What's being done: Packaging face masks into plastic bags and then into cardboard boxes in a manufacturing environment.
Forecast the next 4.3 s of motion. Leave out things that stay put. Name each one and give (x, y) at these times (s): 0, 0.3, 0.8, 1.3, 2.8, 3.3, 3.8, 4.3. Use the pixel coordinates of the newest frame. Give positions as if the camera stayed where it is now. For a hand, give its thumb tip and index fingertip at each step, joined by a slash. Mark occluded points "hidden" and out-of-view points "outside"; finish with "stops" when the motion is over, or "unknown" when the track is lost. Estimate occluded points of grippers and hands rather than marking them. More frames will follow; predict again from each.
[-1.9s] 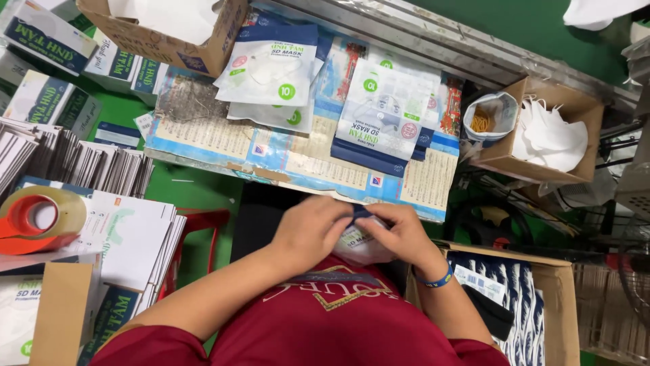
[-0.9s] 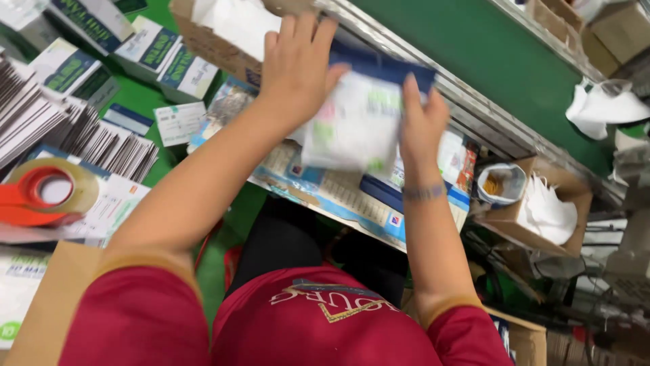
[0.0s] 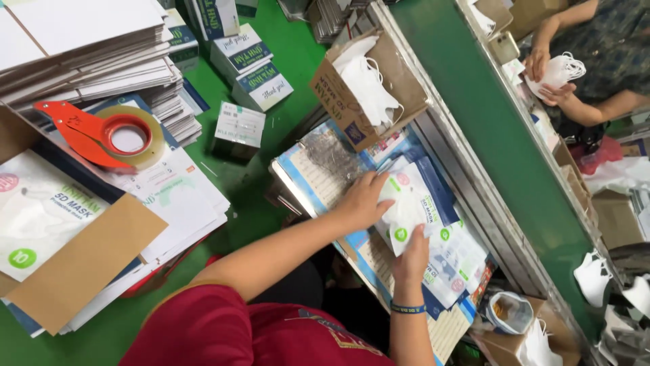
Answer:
white and navy plastic mask bag: (414, 203) (417, 188) (418, 157) stops
bunch of white face masks: hidden hidden hidden hidden (637, 223) (579, 162) (594, 165) (539, 244)
left hand: (392, 201)/(386, 169) (385, 198)/(384, 164) (344, 189)/(339, 162) (339, 188)/(338, 169) (312, 167)/(302, 175) (355, 178)/(347, 183) (568, 162)/(546, 136) (510, 243)/(533, 201)
right hand: (421, 226)/(419, 215) (434, 215)/(428, 206) (424, 265)/(446, 251) (406, 297)/(430, 277) (560, 227)/(601, 227) (546, 176)/(566, 176) (558, 176)/(577, 172) (499, 247)/(495, 227)

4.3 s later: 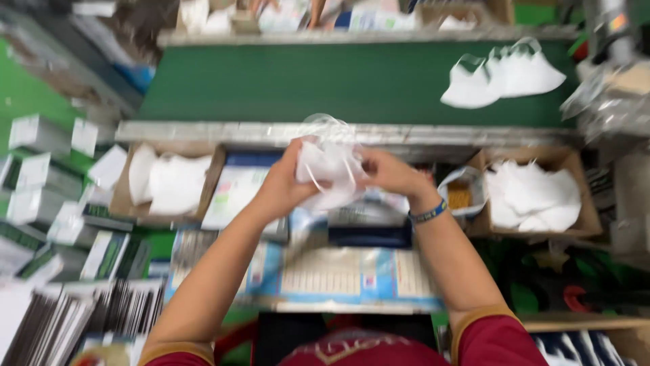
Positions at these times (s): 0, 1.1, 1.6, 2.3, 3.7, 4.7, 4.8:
white and navy plastic mask bag: (370, 216) (370, 216) (376, 218) (364, 243) (336, 309) (294, 342) (282, 259)
bunch of white face masks: (329, 171) (341, 286) (375, 323) (366, 311) hidden hidden hidden
left hand: (327, 185)/(312, 137) (341, 291)/(347, 275) (378, 311)/(388, 290) (370, 306)/(382, 288) (351, 327)/(358, 301) (282, 302)/(269, 302) (255, 230)/(238, 216)
right hand: (354, 181)/(347, 165) (400, 249)/(386, 232) (391, 251)/(391, 247) (382, 240)/(368, 237) outside/(320, 339) (336, 292)/(335, 287) (313, 202)/(322, 214)

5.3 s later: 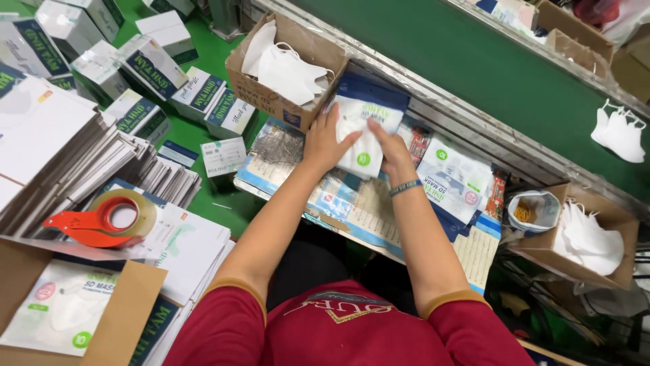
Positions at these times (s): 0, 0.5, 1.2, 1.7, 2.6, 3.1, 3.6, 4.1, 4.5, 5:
white and navy plastic mask bag: (364, 124) (359, 196) (284, 257) (49, 330) outside hidden hidden hidden hidden hidden
stack of filled mask bags: (360, 132) (361, 178) (286, 261) (54, 330) outside hidden hidden hidden hidden hidden
white and navy printed cardboard box: (71, 305) (71, 305) (71, 305) (71, 305) outside (103, 346) (104, 349) (80, 351) (87, 350) outside
orange tape dispenser: (110, 221) (110, 221) (110, 221) (110, 221) (110, 221) (110, 221) (110, 221) (130, 219) (152, 239) (89, 342)
left hand: (357, 135)/(333, 104) (340, 210)/(325, 143) (259, 292)/(240, 243) (18, 358)/(12, 316) outside outside/(66, 365) outside outside outside outside
right hand: (373, 121)/(366, 122) (366, 220)/(378, 162) (318, 283)/(305, 259) (280, 292)/(271, 286) (136, 342)/(85, 330) (129, 311)/(120, 289) (113, 348)/(102, 330) (138, 237)/(135, 226) (126, 225)/(145, 229) (64, 353)/(94, 329)

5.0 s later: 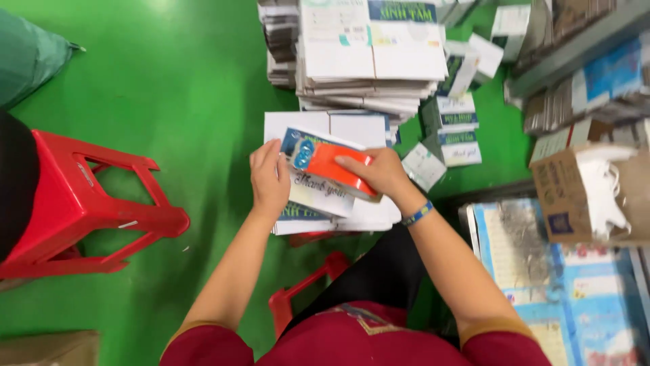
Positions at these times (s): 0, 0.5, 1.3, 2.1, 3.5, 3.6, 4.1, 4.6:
white and navy printed cardboard box: (320, 178) (305, 179) stops
orange tape dispenser: (337, 168) (335, 166) (322, 165) (323, 163) (315, 164) (314, 164) (314, 170) (318, 169)
left hand: (282, 157)/(279, 141) (292, 149)/(303, 155) (227, 138)/(241, 147) (287, 140)/(282, 141) (251, 145)/(250, 152) (250, 146)/(250, 153) (259, 158)/(260, 163) (257, 155)/(236, 131)
right hand: (341, 161)/(350, 165) (349, 162)/(350, 167) (328, 155)/(346, 162) (329, 157)/(349, 171) (325, 155)/(343, 158) (325, 158)/(344, 163) (317, 165)/(345, 166) (316, 164)/(344, 167)

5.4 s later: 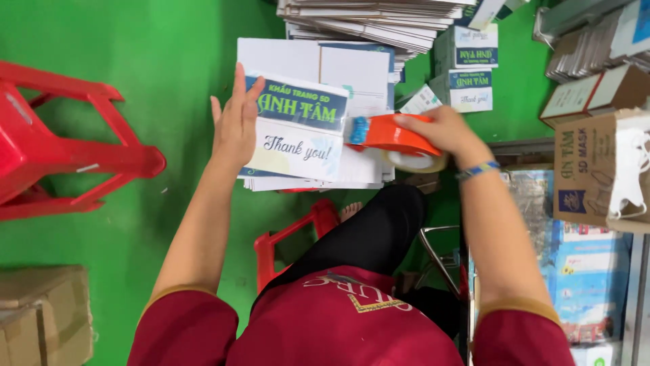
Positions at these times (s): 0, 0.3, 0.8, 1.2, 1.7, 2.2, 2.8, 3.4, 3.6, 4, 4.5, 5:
white and navy printed cardboard box: (292, 128) (294, 129) (297, 122) (298, 136) (287, 123) outside outside hidden hidden hidden hidden hidden
orange tape dispenser: (401, 139) (406, 144) (408, 116) stops
white and navy printed cardboard box: outside outside outside outside outside outside outside (319, 136) (300, 155) (319, 145) (314, 163) (288, 171)
left hand: (252, 100)/(237, 67) (251, 103)/(236, 70) (296, 128)/(306, 100) (307, 131)/(310, 99) (244, 112)/(250, 105) outside outside (311, 130)/(340, 102) (314, 173)/(335, 143) (284, 222)/(281, 218) (317, 166)/(303, 95) (270, 149)/(273, 133)
right hand: (402, 122)/(415, 134) (399, 117)/(407, 134) (313, 132)/(324, 93) (312, 128)/(319, 96) (324, 136)/(330, 119) outside (586, 209)/(591, 190) (338, 146)/(338, 129) (348, 159)/(335, 145) (362, 79)/(366, 69) (350, 88)/(360, 71) (279, 167)/(287, 119)

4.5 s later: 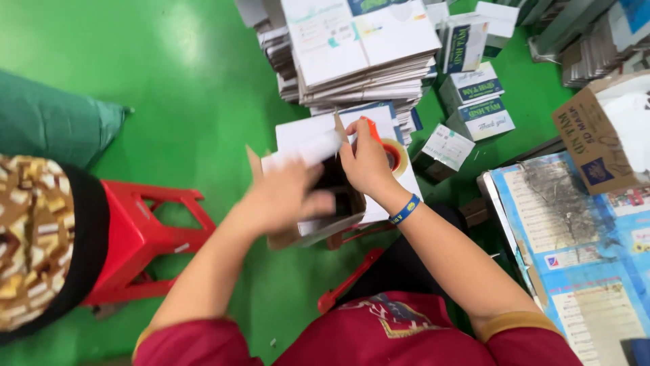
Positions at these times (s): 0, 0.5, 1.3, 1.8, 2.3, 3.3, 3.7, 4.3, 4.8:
orange tape dispenser: (384, 150) (384, 150) (384, 150) (386, 156) (419, 144) (338, 163) (332, 162) (321, 173) (323, 176)
white and navy printed cardboard box: (310, 188) (299, 203) (314, 180) (311, 159) (291, 173) (270, 206) stops
left hand: (328, 204)/(311, 156) (294, 199)/(295, 188) (287, 200)/(272, 178) (279, 179)/(275, 159) (279, 178)/(273, 157) (281, 157)/(293, 161) (261, 153)/(267, 157) (260, 160)/(265, 166) (269, 164)/(272, 173)
right hand: (345, 146)/(350, 133) (303, 213)/(305, 177) (318, 204)/(303, 175) (373, 179)/(381, 155) (446, 118)/(432, 116) (352, 161)/(351, 147) (344, 158)/(347, 148) (321, 166)/(335, 153) (322, 168)/(338, 153)

